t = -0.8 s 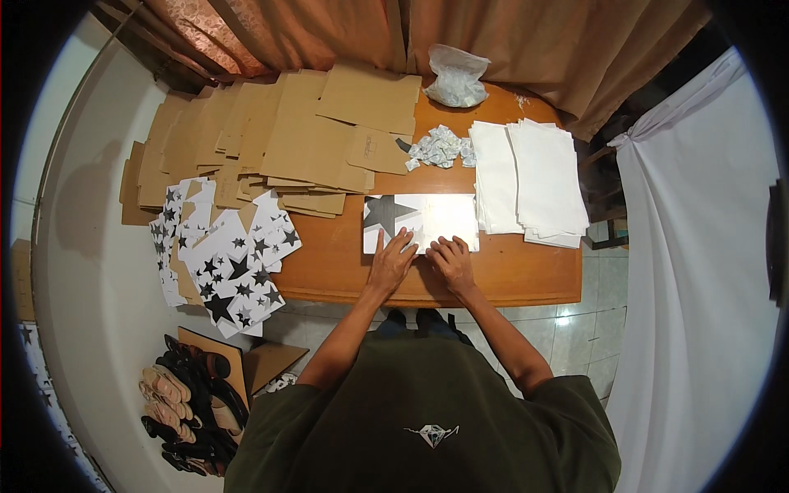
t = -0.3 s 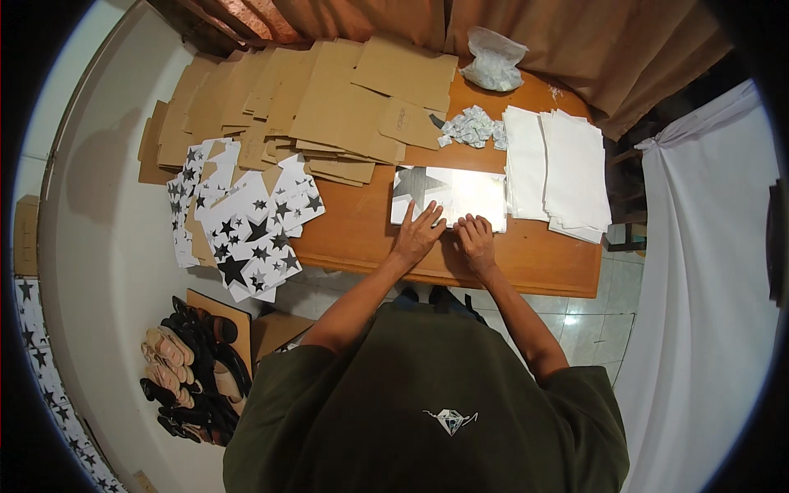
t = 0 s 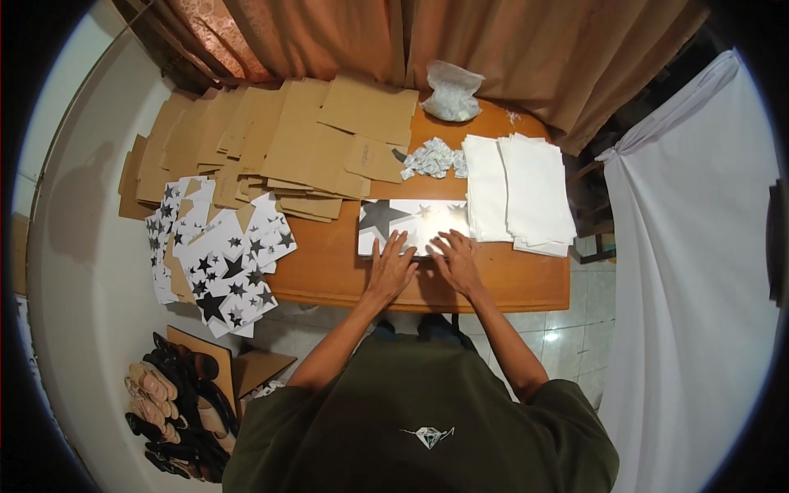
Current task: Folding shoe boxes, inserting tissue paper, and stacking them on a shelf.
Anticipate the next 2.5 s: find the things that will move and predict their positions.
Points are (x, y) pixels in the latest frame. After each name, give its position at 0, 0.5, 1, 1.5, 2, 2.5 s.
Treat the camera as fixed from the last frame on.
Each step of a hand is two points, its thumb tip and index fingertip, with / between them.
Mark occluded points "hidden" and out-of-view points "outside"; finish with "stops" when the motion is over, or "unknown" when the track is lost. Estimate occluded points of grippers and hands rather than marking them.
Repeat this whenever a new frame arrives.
white shoe box with black stars: (413, 227) (409, 228) (412, 236) (358, 272) (239, 424) hidden
left hand: (414, 265)/(412, 250) (451, 278)/(434, 269) (446, 275)/(401, 272) (397, 313)/(348, 322) (316, 446)/(276, 471) unknown
right hand: (437, 255)/(436, 240) (458, 208)/(455, 197) (458, 244)/(446, 216) (417, 259)/(395, 228) (302, 384)/(253, 377) unknown

